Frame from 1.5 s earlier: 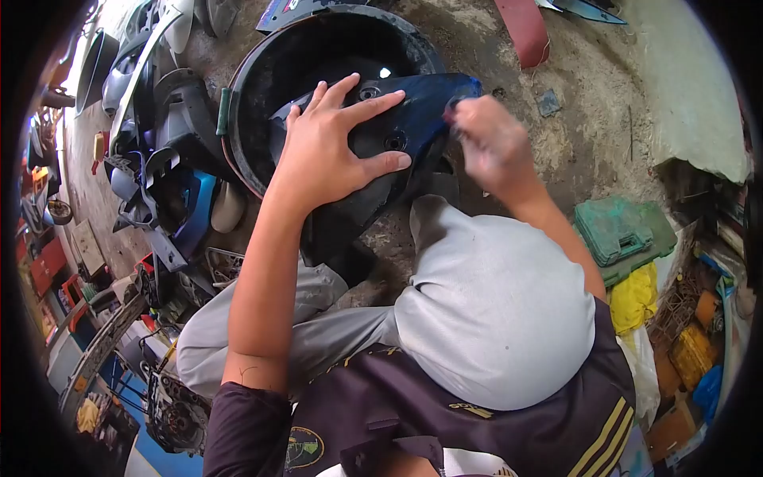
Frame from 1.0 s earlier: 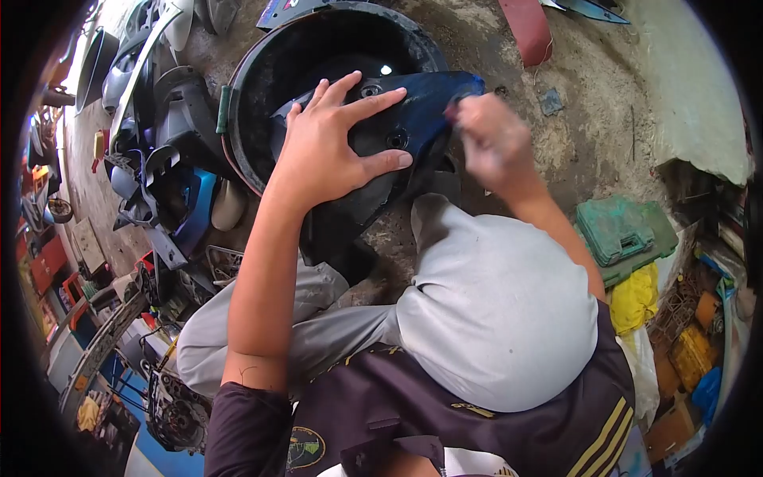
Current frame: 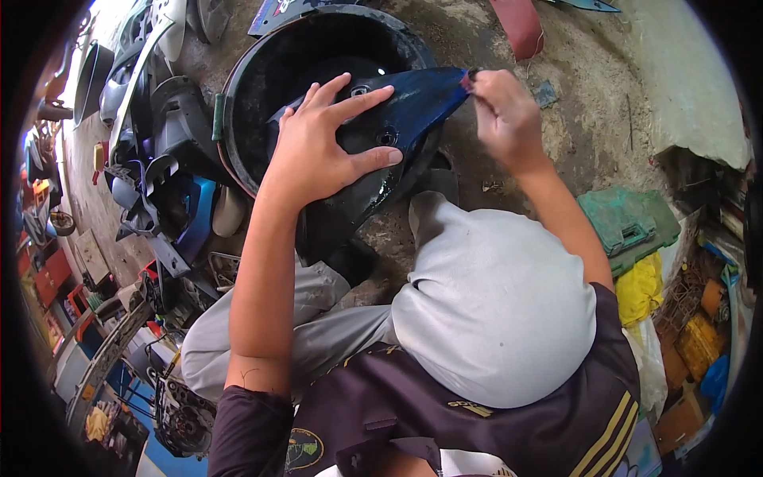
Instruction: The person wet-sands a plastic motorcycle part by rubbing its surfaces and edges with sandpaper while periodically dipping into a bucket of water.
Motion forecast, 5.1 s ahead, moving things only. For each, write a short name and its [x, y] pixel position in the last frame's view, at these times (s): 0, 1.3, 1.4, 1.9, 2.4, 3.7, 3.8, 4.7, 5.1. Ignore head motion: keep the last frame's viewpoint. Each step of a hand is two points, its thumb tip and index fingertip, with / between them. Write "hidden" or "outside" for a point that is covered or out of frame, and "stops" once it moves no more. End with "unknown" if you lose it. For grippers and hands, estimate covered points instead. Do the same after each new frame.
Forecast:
small folded piece of sandpaper: [469, 82] [440, 96] [435, 102] [443, 96] [451, 91] [436, 86] [422, 96] [464, 83] [445, 84]
right hand: [474, 100]/[473, 87] [460, 113]/[448, 99] [460, 118]/[446, 106] [469, 112]/[454, 99] [473, 112]/[457, 96] [460, 97]/[446, 55] [449, 114]/[428, 79] [479, 103]/[470, 90] [463, 104]/[452, 90]

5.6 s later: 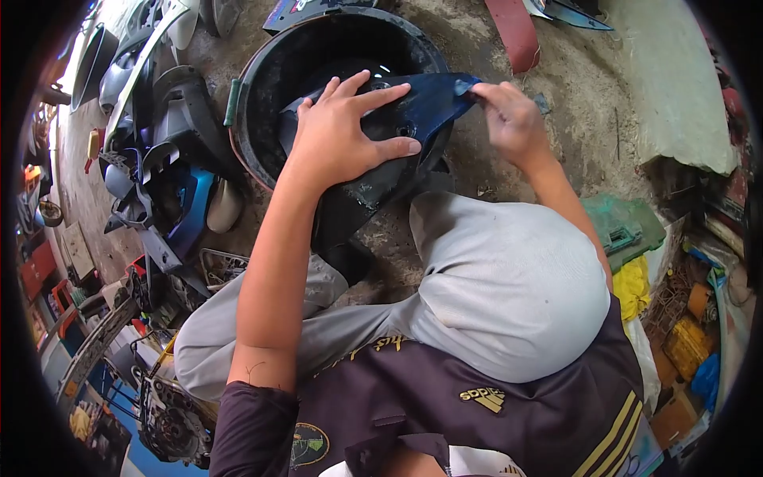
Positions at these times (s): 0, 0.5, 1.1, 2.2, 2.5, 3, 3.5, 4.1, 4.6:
small folded piece of sandpaper: [463, 88] [465, 87] [450, 100] [477, 73] [472, 77] [468, 83] [462, 86] [464, 81] [467, 80]
right hand: [482, 107]/[471, 91] [483, 101]/[475, 86] [481, 112]/[466, 95] [486, 93]/[481, 78] [482, 94]/[480, 59] [487, 97]/[467, 61] [486, 101]/[468, 68] [486, 95]/[466, 66] [490, 94]/[473, 67]

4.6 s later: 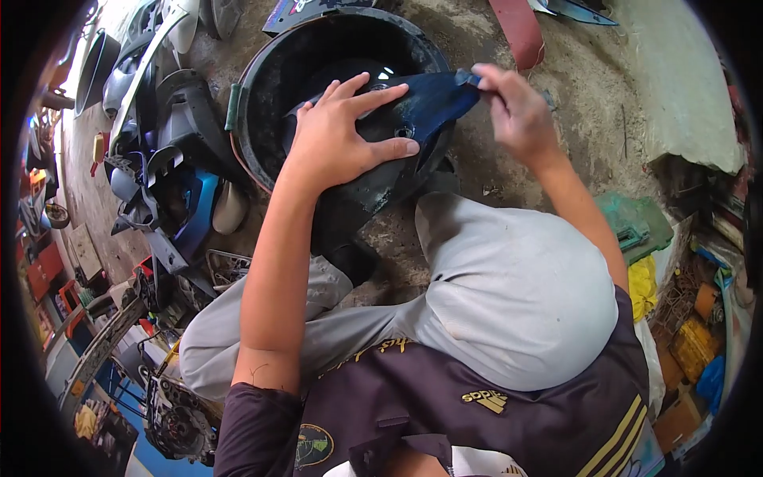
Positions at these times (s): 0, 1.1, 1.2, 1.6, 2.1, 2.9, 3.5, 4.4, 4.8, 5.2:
black and blue plastic motorcycle panel: [381, 131] [381, 130] [383, 129] [382, 129] [381, 129] [382, 130] [382, 129] [382, 128] [383, 132] [368, 139]
small folded piece of sandpaper: [467, 79] [469, 73] [456, 88] [453, 87] [462, 78] [455, 73] [462, 63] [455, 90] [439, 96] [511, 70]
left hand: [403, 151]/[396, 89] [403, 151]/[396, 88] [404, 150]/[397, 88] [403, 150]/[398, 88] [405, 151]/[397, 88] [404, 152]/[396, 89] [404, 151]/[397, 88] [405, 151]/[397, 89] [407, 156]/[398, 90] [418, 161]/[388, 95]
right hand: [492, 93]/[474, 66] [480, 96]/[469, 74] [479, 99]/[469, 78] [479, 97]/[472, 74] [479, 96]/[472, 73] [476, 92]/[462, 71] [475, 81]/[464, 58] [473, 99]/[462, 80] [473, 102]/[463, 82] [520, 83]/[516, 46]

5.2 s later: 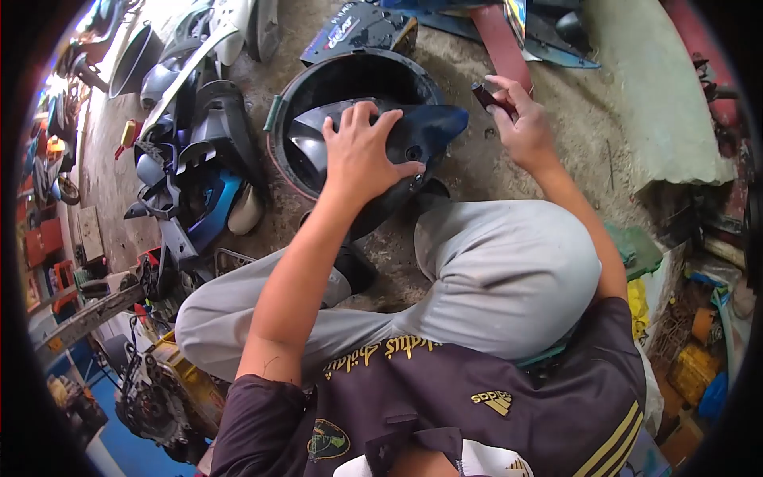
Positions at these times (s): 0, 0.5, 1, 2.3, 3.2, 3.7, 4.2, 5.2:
black and blue plastic motorcycle panel: [379, 145] [367, 163] [358, 158] [302, 142] [317, 129] [316, 114] [322, 103] [316, 90]
small folded piece of sandpaper: [486, 97] [437, 37] [443, 56] [429, 44] hidden hidden hidden hidden
left hand: [416, 166]/[396, 114] [391, 219]/[380, 153] [368, 211]/[348, 148] [327, 192]/[335, 147] [384, 185]/[377, 183] [360, 144]/[364, 154] [353, 136]/[355, 147] [322, 116]/[283, 80]
right hand: [493, 106]/[489, 78] [461, 46]/[430, 17] [461, 68]/[435, 39] [438, 59]/[421, 31] [394, 117]/[396, 111] [392, 127]/[396, 118] [395, 136]/[402, 119] [393, 108]/[383, 107]

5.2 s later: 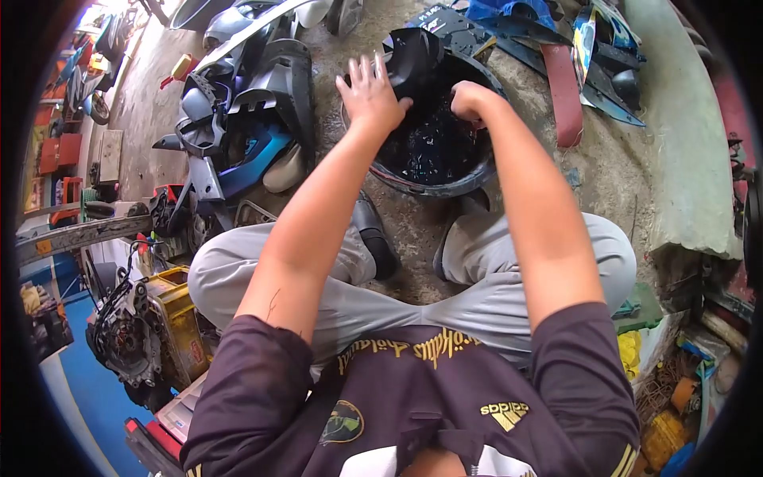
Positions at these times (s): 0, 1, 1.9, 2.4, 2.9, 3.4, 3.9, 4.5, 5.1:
black and blue plastic motorcycle panel: [403, 72] [403, 84] [430, 102] [427, 93] [424, 97] [426, 126] [421, 125] [429, 121] [428, 122]
small folded piece of sandpaper: hidden [525, 85] [512, 87] [512, 101] [506, 102] [498, 98] [491, 116] [472, 124] [487, 100]
left hand: [400, 97]/[375, 52] [384, 96]/[352, 77] [425, 140]/[407, 73] [413, 147]/[433, 74] [428, 151]/[448, 83] [444, 178]/[451, 102] [448, 162]/[447, 91] [449, 160]/[448, 91] [456, 159]/[445, 92]
right hand: [463, 112]/[452, 109] [527, 98]/[516, 76] [526, 97]/[506, 76] [522, 109]/[511, 99] [508, 108]/[507, 101] [501, 106]/[499, 101] [499, 120]/[497, 111] [484, 135]/[478, 125] [493, 113]/[487, 101]

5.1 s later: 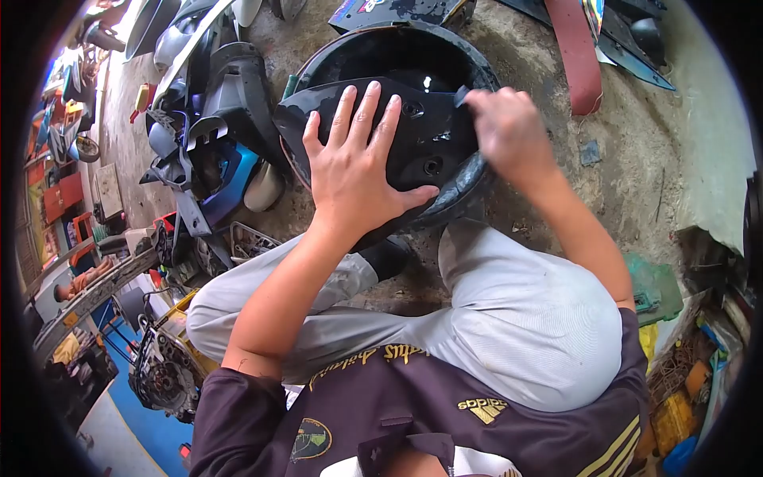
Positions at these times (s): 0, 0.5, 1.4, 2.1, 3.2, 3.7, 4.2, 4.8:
black and blue plastic motorcycle panel: [379, 148] [377, 148] [380, 148] hidden [386, 148] [392, 146] stops
small folded piece of sandpaper: [463, 97] [470, 97] [447, 100] [434, 95] [486, 110] [499, 115] [506, 112] [493, 123]
left hand: [426, 188]/[396, 100] [426, 187]/[396, 98] [402, 154]/[397, 104] unknown
right hand: [474, 114]/[463, 98] [480, 109]/[475, 97] [461, 115]/[452, 102] [450, 109]/[441, 98] [496, 122]/[495, 110] [506, 129]/[505, 115] [511, 126]/[508, 112] [500, 139]/[495, 124]

